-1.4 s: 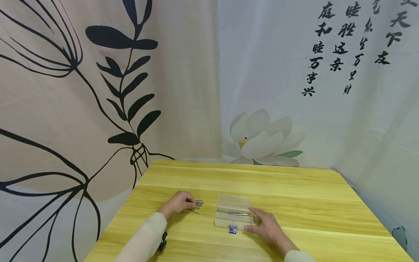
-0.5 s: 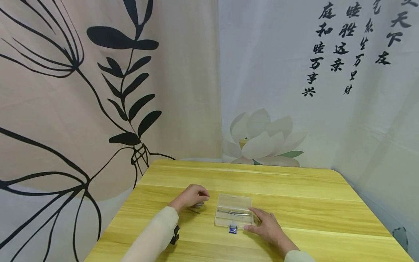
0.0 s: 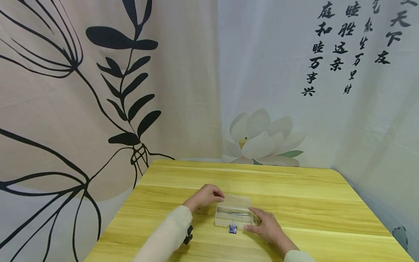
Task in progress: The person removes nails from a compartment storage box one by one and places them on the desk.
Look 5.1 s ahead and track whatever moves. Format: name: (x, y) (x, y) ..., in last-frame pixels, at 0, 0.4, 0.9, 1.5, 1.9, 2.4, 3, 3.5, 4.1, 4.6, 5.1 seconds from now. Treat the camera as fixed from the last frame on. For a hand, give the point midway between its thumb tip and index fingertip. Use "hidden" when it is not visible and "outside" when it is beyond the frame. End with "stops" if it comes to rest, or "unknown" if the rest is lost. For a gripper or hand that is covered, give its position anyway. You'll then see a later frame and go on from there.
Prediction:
gray metal nail: hidden hidden hidden hidden (239, 213) (238, 213) (238, 213) (231, 202) (227, 199) (222, 198) (211, 194)
left hand: (220, 199) (226, 204) (228, 208) (229, 212) (230, 213) (229, 214) (229, 213) (227, 205) (220, 200) (215, 197) (204, 194)

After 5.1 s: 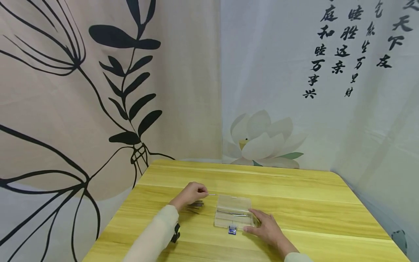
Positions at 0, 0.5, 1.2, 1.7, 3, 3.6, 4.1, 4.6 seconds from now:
gray metal nail: (211, 194) (198, 200) (196, 204) (197, 206) hidden hidden hidden hidden
left hand: (204, 194) (195, 199) (190, 205) (189, 207) (195, 200) (209, 197) (223, 202) (229, 210)

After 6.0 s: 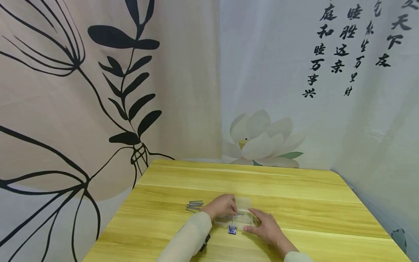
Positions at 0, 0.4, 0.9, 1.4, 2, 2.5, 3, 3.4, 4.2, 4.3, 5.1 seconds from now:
gray metal nail: (239, 214) (239, 214) (239, 213) (233, 201) (205, 198) (194, 209) (192, 212) stops
left hand: (233, 215) (233, 215) (232, 212) (223, 200) (197, 199) (185, 209) (183, 213) (183, 213) (184, 208) (186, 205) (204, 196)

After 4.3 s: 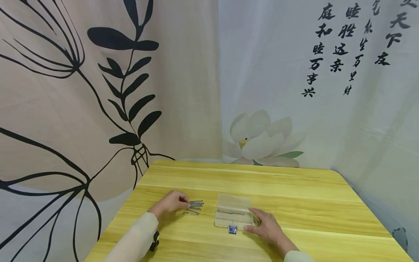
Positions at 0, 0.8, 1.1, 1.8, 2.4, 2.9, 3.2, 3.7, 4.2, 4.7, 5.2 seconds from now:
left hand: (186, 206) (204, 196) (215, 198) (222, 206) (223, 211) stops

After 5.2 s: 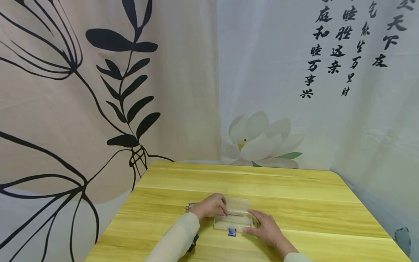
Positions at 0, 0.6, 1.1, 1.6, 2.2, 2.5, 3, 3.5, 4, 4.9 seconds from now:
gray metal nail: (233, 215) (233, 215) (233, 214) (230, 211) (217, 197) (204, 199) (195, 206) (195, 210) (195, 211) (193, 212)
left hand: (223, 216) (223, 215) (222, 215) (222, 212) (211, 198) (200, 199) (190, 207) (190, 210) (190, 210) (197, 202)

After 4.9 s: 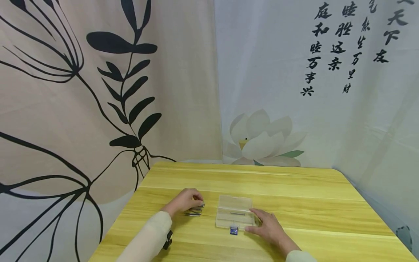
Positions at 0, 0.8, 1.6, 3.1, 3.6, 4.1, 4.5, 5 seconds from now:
left hand: (200, 201) (221, 200) (231, 205) (230, 213) stops

